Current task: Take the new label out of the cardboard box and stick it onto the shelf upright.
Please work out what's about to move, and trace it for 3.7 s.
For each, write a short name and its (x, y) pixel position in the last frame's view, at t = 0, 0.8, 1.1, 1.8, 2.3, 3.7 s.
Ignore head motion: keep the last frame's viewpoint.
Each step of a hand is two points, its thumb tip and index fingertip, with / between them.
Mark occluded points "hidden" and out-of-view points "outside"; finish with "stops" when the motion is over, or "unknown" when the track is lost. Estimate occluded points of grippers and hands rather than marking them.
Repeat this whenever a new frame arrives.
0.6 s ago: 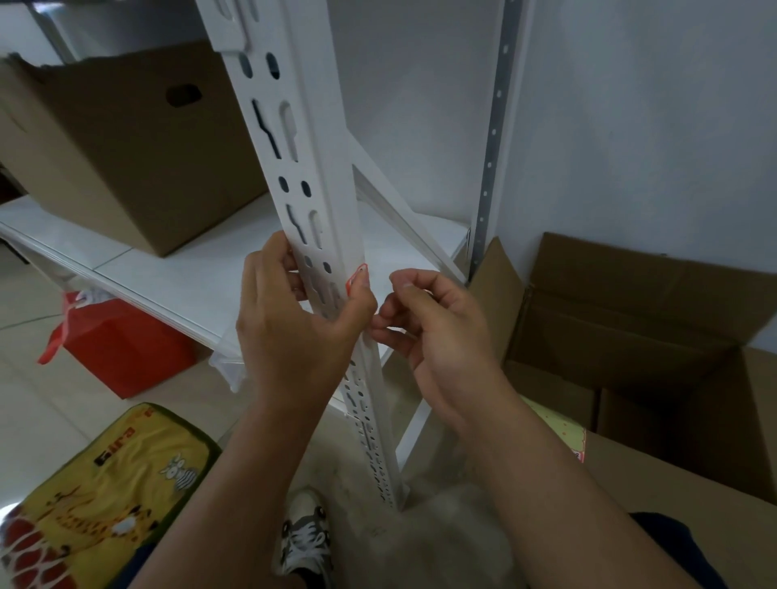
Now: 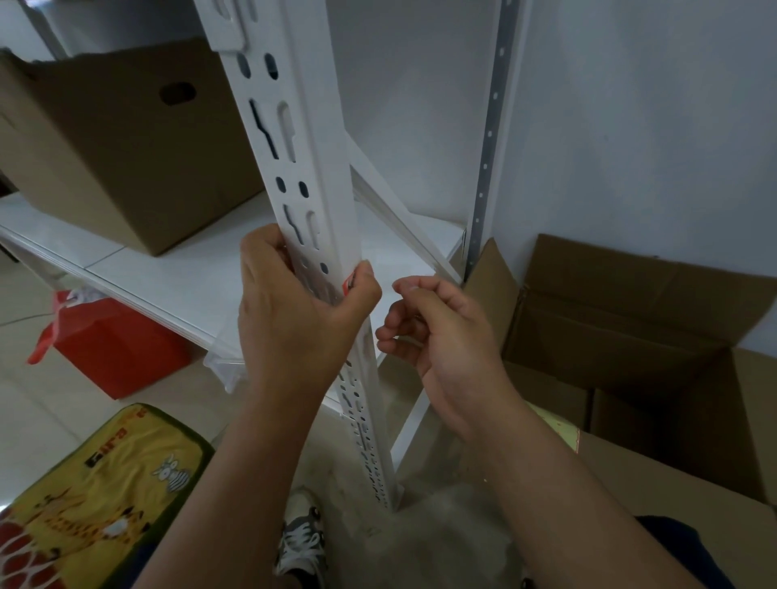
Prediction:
left hand: (371, 263)/(299, 245) (365, 288)/(309, 235) (378, 277)/(323, 237) (377, 255)/(317, 256) (375, 256)/(316, 264) (372, 285)/(328, 240)
right hand: (401, 287)/(387, 286) (410, 291)/(395, 295) (410, 297)/(395, 303) (416, 302)/(402, 311) (403, 304)/(390, 314) (387, 313)/(376, 323)

